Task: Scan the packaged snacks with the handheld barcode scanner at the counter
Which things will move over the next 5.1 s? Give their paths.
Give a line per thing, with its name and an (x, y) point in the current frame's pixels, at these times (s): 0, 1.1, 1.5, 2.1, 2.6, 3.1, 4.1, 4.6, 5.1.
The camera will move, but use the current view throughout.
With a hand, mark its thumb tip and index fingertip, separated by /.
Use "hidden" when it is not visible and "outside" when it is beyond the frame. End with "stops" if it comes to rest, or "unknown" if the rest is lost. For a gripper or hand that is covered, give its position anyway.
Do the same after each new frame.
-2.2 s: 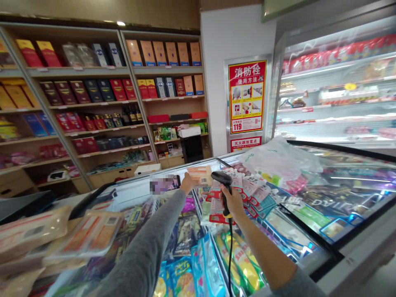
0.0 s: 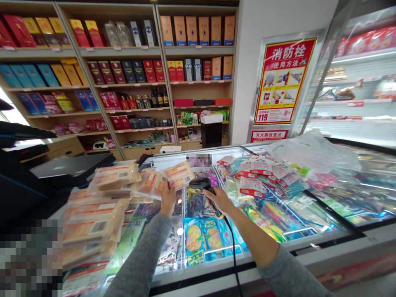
black handheld barcode scanner: (204, 188) (204, 188) (200, 188) (167, 197) (167, 199) (165, 197) (218, 182) (271, 170) (258, 172)
clear orange snack pack: (179, 176) (179, 175) (168, 178) (136, 196) (143, 212) (140, 198) (146, 195) stops
left hand: (174, 184)/(173, 179) (175, 184)/(174, 178) (163, 186)/(162, 180) (119, 196)/(126, 183) (150, 218)/(147, 199) (147, 206)/(141, 190) (193, 203)/(193, 190) (240, 169)/(239, 169) (228, 169)/(225, 168)
right hand: (202, 190)/(206, 197) (202, 190)/(206, 195) (198, 191)/(202, 198) (162, 196)/(166, 202) (163, 197)/(168, 204) (160, 196)/(165, 203) (215, 179)/(216, 188) (268, 166)/(267, 177) (255, 169)/(255, 178)

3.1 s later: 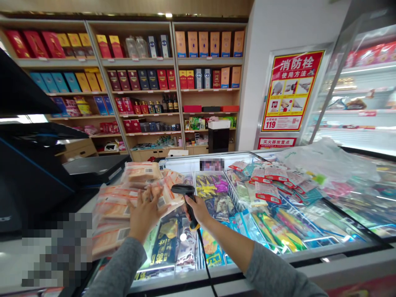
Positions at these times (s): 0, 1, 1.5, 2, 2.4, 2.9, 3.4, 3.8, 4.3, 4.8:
black handheld barcode scanner: (186, 196) (238, 183) (288, 175) (275, 176) (228, 183) (226, 190) stops
clear orange snack pack: (162, 196) (173, 193) stops
white and red spout pouch: hidden hidden hidden (246, 171) (201, 176) (201, 173) (199, 176) stops
left hand: (167, 204)/(161, 189) (211, 204)/(210, 192) (254, 174)/(253, 173) (243, 173)/(240, 172) (199, 178)/(196, 178) (200, 179)/(196, 177) (199, 181)/(192, 177) (197, 179)/(193, 180) (197, 177)/(194, 175) (196, 178)/(194, 176)
right hand: (183, 195)/(186, 203) (236, 181)/(235, 190) (285, 171)/(284, 181) (272, 173)/(271, 182) (225, 180)/(228, 189) (226, 189)/(226, 197) (227, 189)/(228, 197) (226, 189)/(228, 198) (225, 193)/(227, 200) (225, 193)/(228, 201)

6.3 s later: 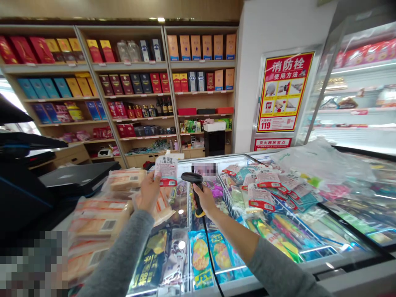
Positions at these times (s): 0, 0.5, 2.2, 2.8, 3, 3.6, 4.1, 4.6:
black handheld barcode scanner: (195, 184) (176, 190) (220, 187) (219, 196) (219, 197) (219, 196) (218, 196) (211, 191)
white and red spout pouch: (166, 171) (153, 188) stops
white and red spout pouch: hidden hidden (196, 184) (191, 183) (191, 184) (190, 185) (191, 185) (186, 178)
left hand: (162, 172)/(164, 171) (144, 190)/(152, 188) (194, 187)/(192, 185) (189, 186)/(188, 183) (190, 186)/(188, 184) (188, 188)/(186, 184) (189, 187)/(188, 184) (179, 178)/(180, 176)
right hand: (192, 184)/(194, 191) (172, 187)/(176, 198) (217, 186)/(220, 196) (218, 199)/(222, 206) (217, 200)/(223, 207) (217, 200)/(223, 207) (217, 199)/(222, 207) (207, 193)/(211, 201)

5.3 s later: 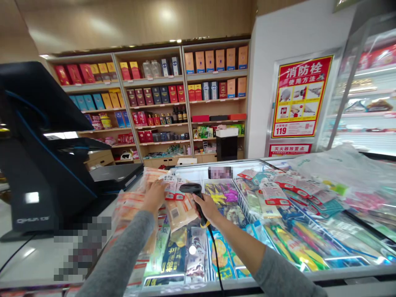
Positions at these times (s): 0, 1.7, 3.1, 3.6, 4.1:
black handheld barcode scanner: (194, 194) (268, 187) (238, 196) (237, 195) (234, 195)
white and red spout pouch: (165, 180) (176, 242) stops
white and red spout pouch: (275, 195) (239, 187) (212, 183) (197, 180) (180, 178)
left hand: (167, 192)/(171, 188) (237, 186)/(236, 186) (209, 185)/(208, 185) unknown
right hand: (190, 194)/(195, 202) (265, 184)/(268, 195) (236, 197)/(241, 206) (236, 196)/(240, 205) (232, 195)/(234, 203)

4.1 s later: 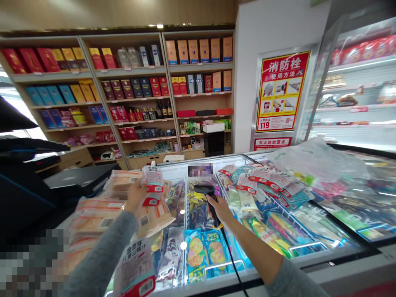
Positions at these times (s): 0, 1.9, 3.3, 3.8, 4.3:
black handheld barcode scanner: (208, 195) (245, 179) (213, 197) (213, 197) (213, 192)
white and red spout pouch: (153, 180) (142, 187) stops
white and red spout pouch: (246, 183) (218, 185) (188, 184) stops
left hand: (141, 183)/(142, 181) (214, 183)/(212, 182) (186, 188)/(183, 185) (186, 188)/(184, 186) (190, 186)/(188, 184)
right hand: (204, 195)/(208, 203) (242, 177)/(244, 186) (210, 197)/(216, 204) (211, 197)/(214, 204) (210, 191)/(214, 199)

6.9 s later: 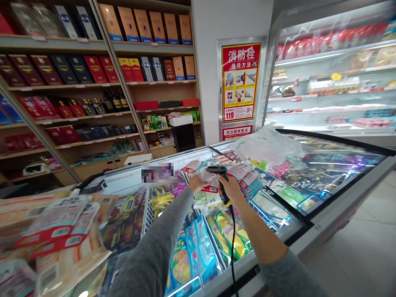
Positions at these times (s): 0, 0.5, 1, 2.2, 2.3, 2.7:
black handheld barcode scanner: (220, 177) (168, 199) (163, 217) (165, 212) (162, 205) (143, 208)
white and red spout pouch: (208, 179) (135, 203) hidden hidden (125, 209) (96, 217)
left hand: (209, 184)/(206, 180) (139, 199)/(143, 198) unknown
right hand: (215, 174)/(218, 182) (166, 199)/(173, 206) (158, 224)/(168, 228) (159, 216)/(169, 221) (155, 208)/(165, 215) (137, 206)/(144, 214)

